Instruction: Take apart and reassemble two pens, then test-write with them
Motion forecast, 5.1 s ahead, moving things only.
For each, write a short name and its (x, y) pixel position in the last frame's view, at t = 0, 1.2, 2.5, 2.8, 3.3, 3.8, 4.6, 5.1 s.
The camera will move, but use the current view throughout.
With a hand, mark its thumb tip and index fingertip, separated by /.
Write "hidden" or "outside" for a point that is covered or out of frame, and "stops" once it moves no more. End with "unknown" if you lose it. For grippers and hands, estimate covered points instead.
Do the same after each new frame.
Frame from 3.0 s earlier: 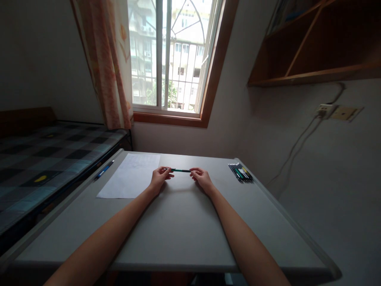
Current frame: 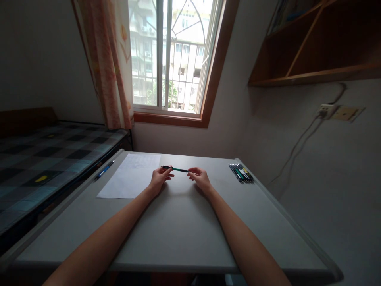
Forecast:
green and black pen: (177, 169) (168, 174) (165, 172) (164, 171) (164, 171) (163, 170) (158, 168) (159, 169)
small pen end cap: hidden (183, 176) hidden hidden hidden hidden (176, 168) (176, 168)
left hand: (172, 169)/(172, 167) (178, 175)/(179, 173) (174, 171)/(176, 170) (173, 170)/(175, 169) unknown
right hand: (189, 173)/(189, 171) (184, 177)/(182, 177) (186, 177)/(185, 177) (187, 178)/(186, 178) (186, 178)/(184, 178) (182, 175)/(178, 174) (174, 175)/(174, 171) (181, 172)/(180, 173)

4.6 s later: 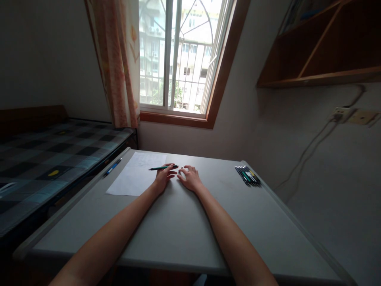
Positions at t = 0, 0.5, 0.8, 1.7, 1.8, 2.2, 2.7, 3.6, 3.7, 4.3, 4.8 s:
right hand: (179, 175)/(179, 171) (187, 173)/(185, 173) stops

